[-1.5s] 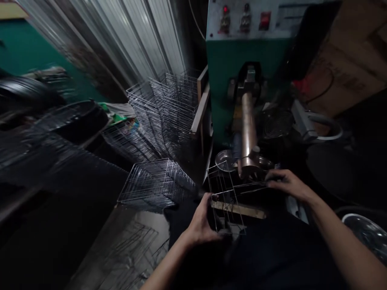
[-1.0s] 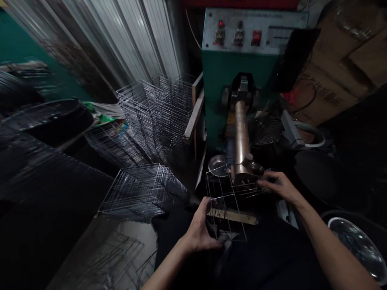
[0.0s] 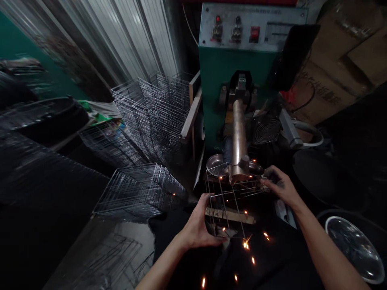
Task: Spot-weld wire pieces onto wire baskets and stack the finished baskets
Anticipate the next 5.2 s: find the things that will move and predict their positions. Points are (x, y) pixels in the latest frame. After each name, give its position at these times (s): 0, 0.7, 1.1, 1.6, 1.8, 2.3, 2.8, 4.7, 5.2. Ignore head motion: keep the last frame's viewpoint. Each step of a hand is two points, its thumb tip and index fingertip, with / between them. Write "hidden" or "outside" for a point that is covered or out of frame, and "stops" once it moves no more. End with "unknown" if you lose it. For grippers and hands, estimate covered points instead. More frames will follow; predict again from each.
rectangular wire basket: (225, 201) (221, 193) (222, 189) (222, 187) (223, 188) (221, 267) outside outside outside
U-shaped wire handle: (249, 187) (244, 183) (246, 180) (248, 178) (249, 179) (250, 191) (239, 215) (239, 205) (237, 203)
left hand: (223, 240)/(216, 196) (220, 225)/(211, 191) (221, 218)/(212, 187) (220, 217)/(212, 188) (222, 217)/(214, 187) (196, 281)/(192, 238) outside (219, 189)/(216, 196) (217, 190)/(218, 192)
right hand: (261, 180)/(265, 182) (250, 181)/(255, 185) (251, 177)/(256, 180) (261, 168)/(259, 175) (262, 169)/(262, 175) (284, 207)/(280, 195) (247, 199)/(242, 199) (247, 190)/(242, 188) (249, 192)/(247, 190)

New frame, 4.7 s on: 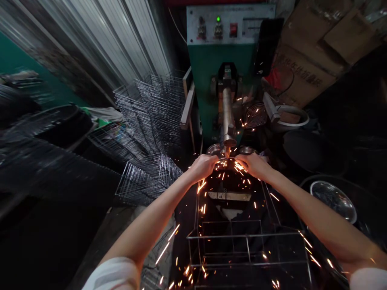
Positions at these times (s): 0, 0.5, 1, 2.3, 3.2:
right hand: (239, 161)/(235, 162) (240, 163)/(239, 162) (250, 170)/(248, 167) (241, 162)/(239, 163) (240, 161)/(236, 161)

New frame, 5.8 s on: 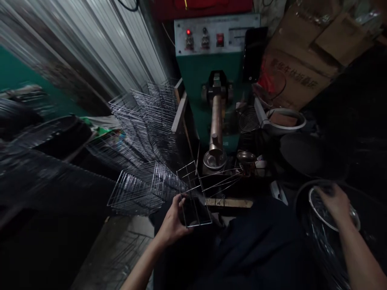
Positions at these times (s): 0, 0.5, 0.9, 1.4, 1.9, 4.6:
rectangular wire basket: (193, 196) (190, 195) (187, 191) (185, 192) (185, 190) (168, 178)
U-shaped wire handle: (224, 179) (216, 179) (212, 177) (211, 178) (210, 175) (222, 163)
left hand: (193, 224)/(186, 197) (187, 222)/(182, 194) (186, 215)/(182, 189) (186, 215)/(179, 190) (186, 212)/(181, 188) (163, 217)/(156, 171)
right hand: (312, 185)/(320, 189) (228, 176)/(221, 175) (226, 175)/(216, 172) (225, 175)/(215, 172) (223, 172)/(213, 169) (282, 199)/(280, 195)

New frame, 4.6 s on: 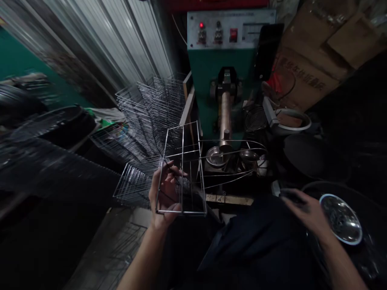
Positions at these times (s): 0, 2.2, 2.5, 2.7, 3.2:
rectangular wire basket: (183, 171) (168, 154) (174, 146) stops
U-shaped wire handle: (236, 160) (230, 140) (231, 134) (231, 133) (231, 131)
left hand: (180, 207)/(170, 164) (165, 180)/(157, 145) (171, 169)/(160, 136) (171, 167)/(159, 134) (169, 157)/(162, 131)
right hand: (287, 198)/(284, 194) (240, 166)/(231, 166) (237, 162)/(230, 161) (236, 161)/(230, 160) (236, 159)/(230, 160)

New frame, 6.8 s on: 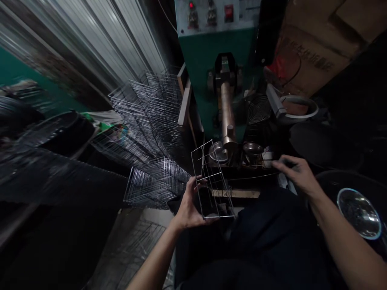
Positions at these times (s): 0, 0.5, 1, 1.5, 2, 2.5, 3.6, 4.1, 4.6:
rectangular wire basket: (212, 182) (213, 174) (217, 167) (220, 165) (220, 163) stops
U-shaped wire handle: (257, 170) (241, 165) (239, 159) (240, 156) (241, 155) (242, 154) (250, 159) stops
left hand: (216, 219)/(199, 177) (217, 208)/(201, 169) (220, 194)/(208, 164) (222, 191)/(210, 161) (223, 187)/(210, 159) (223, 186)/(211, 158) (224, 189)/(206, 158) (222, 190)/(206, 159) (223, 185)/(209, 158)
right hand: (273, 161)/(281, 170) (252, 160)/(262, 166) (243, 156)/(251, 162) (243, 153)/(253, 158) (244, 152)/(253, 157) (247, 151)/(256, 155) unknown

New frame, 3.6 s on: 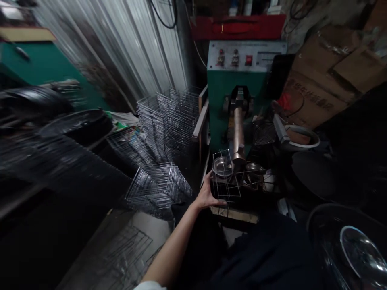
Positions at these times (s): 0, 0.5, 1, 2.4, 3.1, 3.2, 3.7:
rectangular wire basket: (226, 175) (224, 176) (224, 175) (227, 191) (227, 189) stops
U-shaped wire handle: hidden hidden outside (244, 180) (244, 179) (245, 179) (249, 178)
left hand: (225, 203)/(212, 170) (223, 204)/(212, 171) (225, 199)/(214, 170) (222, 215)/(215, 183) (223, 214)/(216, 183) (223, 214)/(216, 182) (223, 209)/(217, 181)

